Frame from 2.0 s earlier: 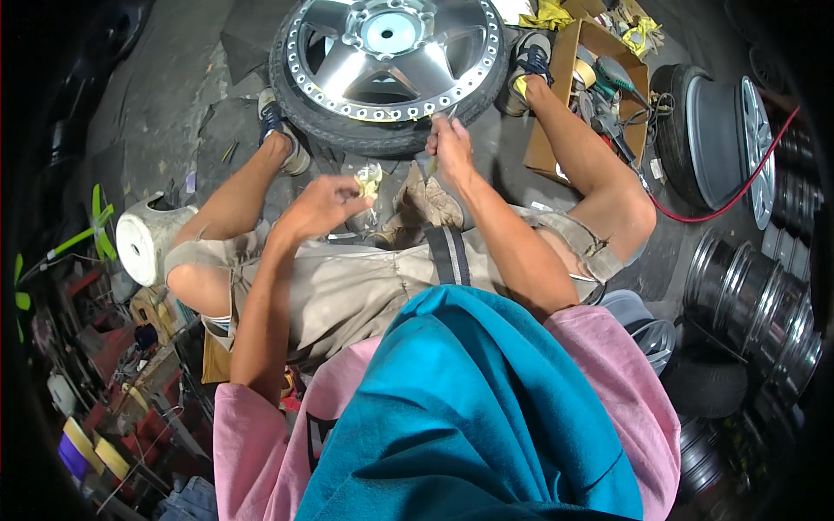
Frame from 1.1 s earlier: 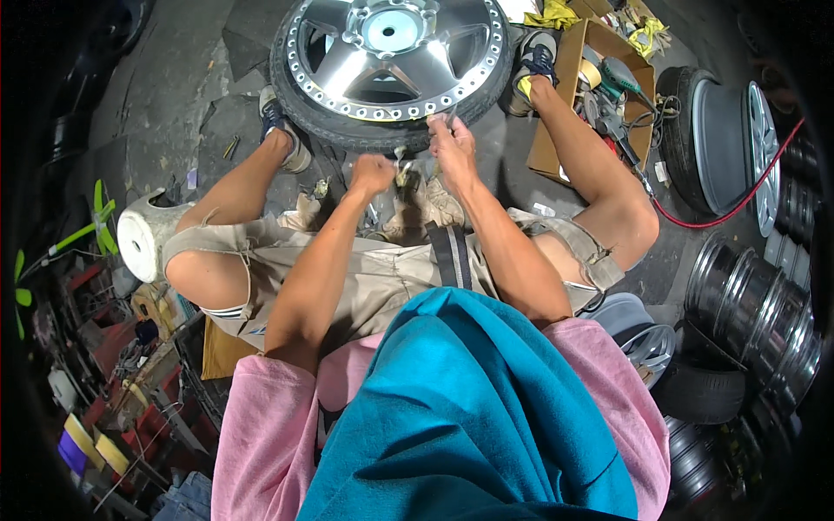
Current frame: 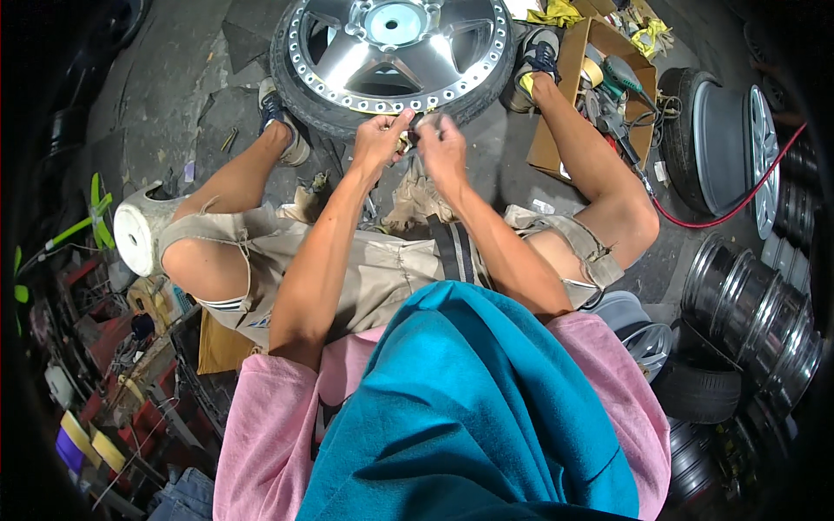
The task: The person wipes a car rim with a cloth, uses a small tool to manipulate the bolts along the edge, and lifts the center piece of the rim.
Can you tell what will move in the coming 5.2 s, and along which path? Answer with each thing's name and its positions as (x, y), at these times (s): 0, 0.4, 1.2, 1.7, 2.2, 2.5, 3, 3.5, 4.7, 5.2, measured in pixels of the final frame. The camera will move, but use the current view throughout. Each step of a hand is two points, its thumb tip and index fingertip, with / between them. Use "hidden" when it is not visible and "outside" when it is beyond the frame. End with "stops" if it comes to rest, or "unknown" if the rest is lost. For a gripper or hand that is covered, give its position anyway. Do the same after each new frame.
small thin metal tool: (437, 128) (449, 129) (440, 135) (463, 124) (449, 122) (449, 126) (437, 138) (446, 137) (452, 135) (453, 136)
crumpled wad of yellowish masking tape: (405, 141) (402, 139) (410, 135) (403, 139) (408, 139) (364, 142) (394, 140) stops
left hand: (411, 111)/(405, 128) (415, 124)/(414, 129) (416, 111)/(420, 127) (410, 120)/(410, 130) (415, 119)/(412, 137) (380, 142)/(371, 155) (414, 141)/(411, 145) (416, 143)/(411, 142) (416, 139)/(409, 144) (412, 134)/(412, 140)
right hand: (421, 124)/(421, 128) (429, 113)/(431, 118) (420, 135)/(419, 137) (441, 112)/(442, 115) (429, 112)/(431, 116) (426, 127)/(426, 130) (417, 149)/(420, 150) (426, 144)/(421, 142) (433, 138)/(428, 141) (429, 140)/(430, 146)

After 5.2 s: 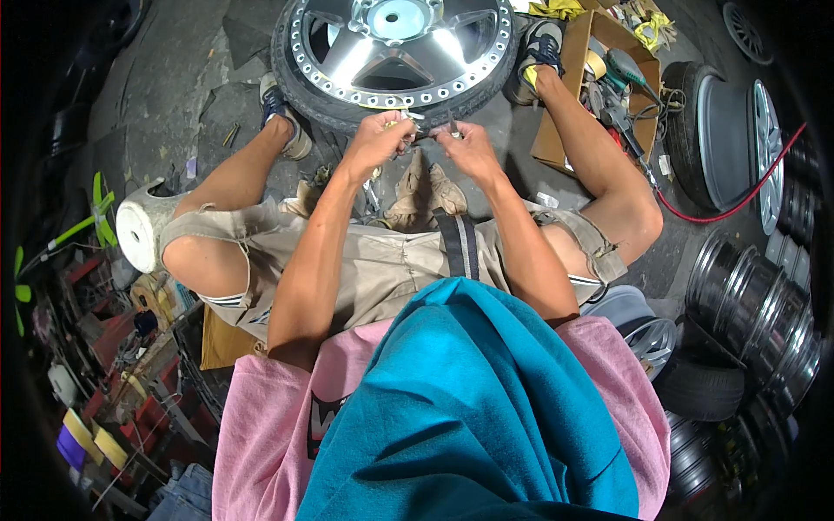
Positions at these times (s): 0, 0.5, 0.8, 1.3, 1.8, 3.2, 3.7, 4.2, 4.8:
small thin metal tool: (455, 129) (490, 108) (500, 100) (495, 102) (490, 103) (484, 100) hidden hidden (453, 111)
crumpled wad of yellowish masking tape: (401, 132) (372, 118) (369, 118) (395, 128) (396, 126) (386, 105) (372, 121) (316, 149) (373, 105)
left hand: (413, 127)/(413, 133) (387, 112)/(384, 113) (395, 113)/(384, 117) (411, 118)/(403, 132) (402, 118)/(398, 126) (403, 96)/(377, 105) (380, 123)/(365, 118) (351, 150)/(326, 151) (385, 107)/(376, 108)
right hand: (430, 133)/(431, 139) (475, 95)/(475, 102) (492, 86)/(492, 86) (481, 89)/(485, 89) (480, 89)/(485, 93) (472, 85)/(471, 95) (471, 85)/(472, 96) (481, 68)/(482, 75) (438, 105)/(443, 107)

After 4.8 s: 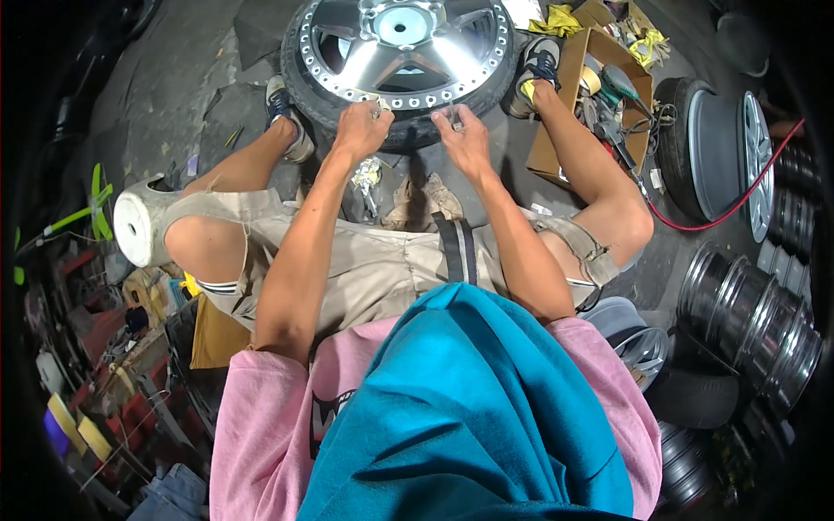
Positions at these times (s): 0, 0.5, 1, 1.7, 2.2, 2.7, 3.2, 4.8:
small thin metal tool: (455, 120) (458, 120) (450, 119) (446, 114) (442, 111) (465, 117) (437, 130) (463, 137)
crumpled wad of yellowish masking tape: (378, 111) (423, 138) (409, 132) (401, 120) (392, 119) (407, 139) (416, 129) (461, 100)
left hand: (389, 113)/(380, 114) (423, 149)/(427, 134) (409, 138)/(416, 121) (420, 117)/(408, 118) (418, 113)/(393, 109) (416, 141)/(402, 138) (407, 111)/(386, 122) (430, 107)/(426, 121)
right hand: (440, 114)/(445, 116) (451, 109)/(454, 112) (443, 110)/(449, 119) (442, 109)/(446, 119) (436, 112)/(447, 106) (445, 113)/(451, 115) (406, 134)/(412, 125) (465, 85)/(469, 95)

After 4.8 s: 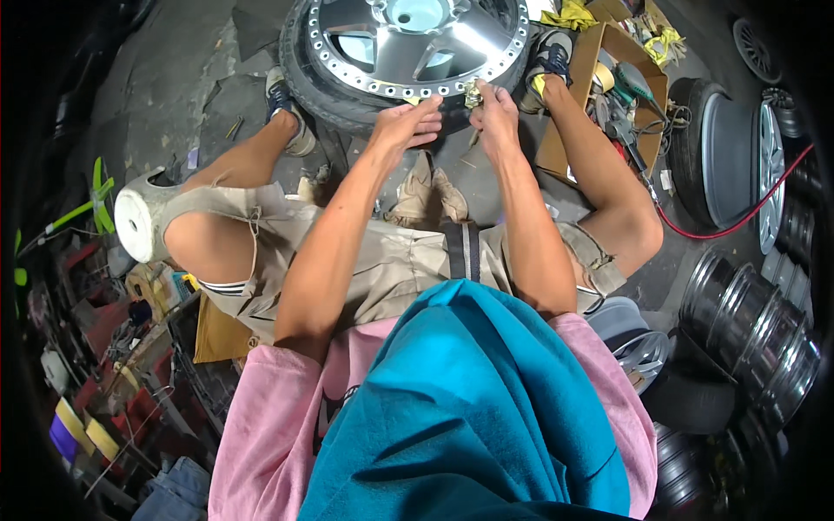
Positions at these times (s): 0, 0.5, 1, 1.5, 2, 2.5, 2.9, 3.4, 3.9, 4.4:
crumpled wad of yellowish masking tape: (473, 95) (477, 94) (475, 94) (477, 94) (476, 94) (480, 102) (468, 112) (471, 93) (481, 89) (432, 123)
strip of yellow masking tape: (412, 100) (416, 102) (416, 97) (418, 114) (408, 111) (430, 115) (443, 97) (431, 100) (426, 141) (423, 119)
left hand: (441, 103)/(436, 115) (410, 140)/(399, 141) (428, 98)/(422, 111) (423, 126)/(414, 134) (404, 124)/(402, 130) (430, 123)/(422, 113) (447, 99)/(446, 101) (435, 107)/(434, 110) (429, 151)/(432, 143) (421, 132)/(419, 125)
right hand: (478, 80)/(482, 91) (481, 79)/(482, 92) (480, 79)/(481, 91) (483, 78)/(484, 89) (481, 79)/(481, 90) (487, 86)/(487, 93) (473, 98)/(475, 103) (479, 79)/(472, 88) (486, 73)/(482, 83) (434, 117)/(444, 122)

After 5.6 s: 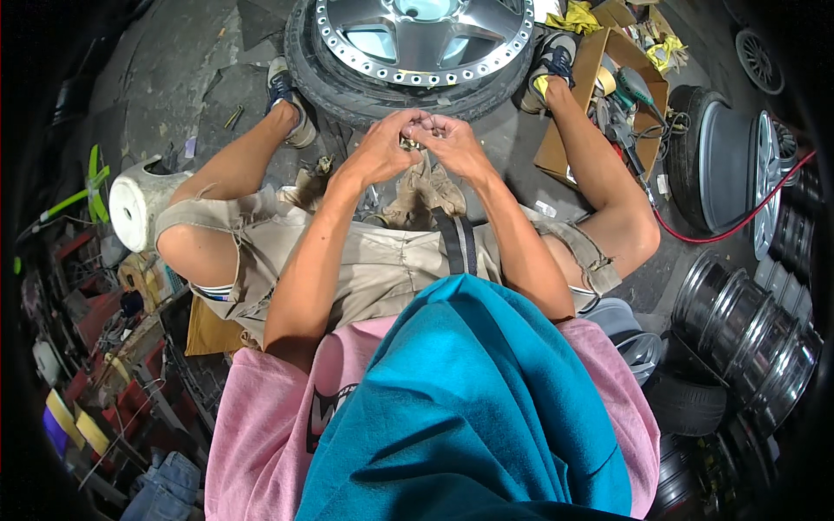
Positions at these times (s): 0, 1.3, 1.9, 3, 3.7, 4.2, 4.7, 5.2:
crumpled wad of yellowish masking tape: (413, 141) (398, 134) (349, 165) stops
left hand: (415, 148)/(423, 114) (416, 121)/(418, 123) (454, 117)/(452, 93) (438, 103)/(428, 91) (451, 110)/(447, 90) (449, 108)/(447, 90) (445, 104)/(448, 88) (439, 107)/(444, 97)
right hand: (407, 130)/(416, 136) (448, 116)/(445, 116) (462, 89)/(467, 90) (455, 91)/(451, 98) (462, 92)/(464, 91) stops

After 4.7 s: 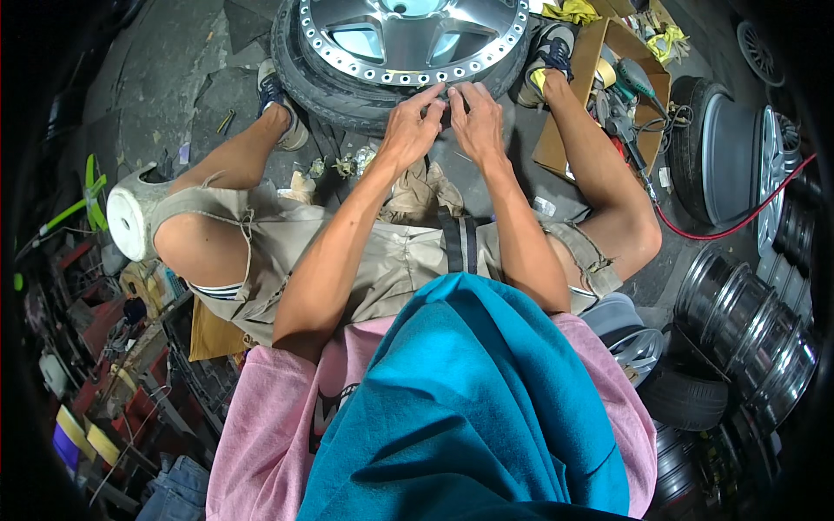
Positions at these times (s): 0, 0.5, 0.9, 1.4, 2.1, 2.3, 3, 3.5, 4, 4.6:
small thin metal tool: (465, 102) (467, 104) (464, 104) (457, 108) (451, 115) (465, 106) (461, 110) (458, 92) (506, 73) (465, 81)
left hand: (439, 103)/(442, 85) (433, 106)/(438, 94) (441, 103)/(443, 87) (435, 107)/(437, 92) (425, 106)/(421, 105) (414, 95)/(408, 103) (412, 76)/(401, 86) (408, 101)/(395, 108) (465, 144)/(446, 153) (391, 60)/(384, 56)
right hand: (454, 93)/(455, 95) (455, 93)/(457, 94) (451, 95)/(453, 95) (444, 100)/(444, 102) (438, 109)/(433, 116) (456, 101)/(450, 106) (447, 100)/(445, 102) (439, 85)/(442, 94) (486, 63)/(484, 68) (447, 77)/(456, 77)

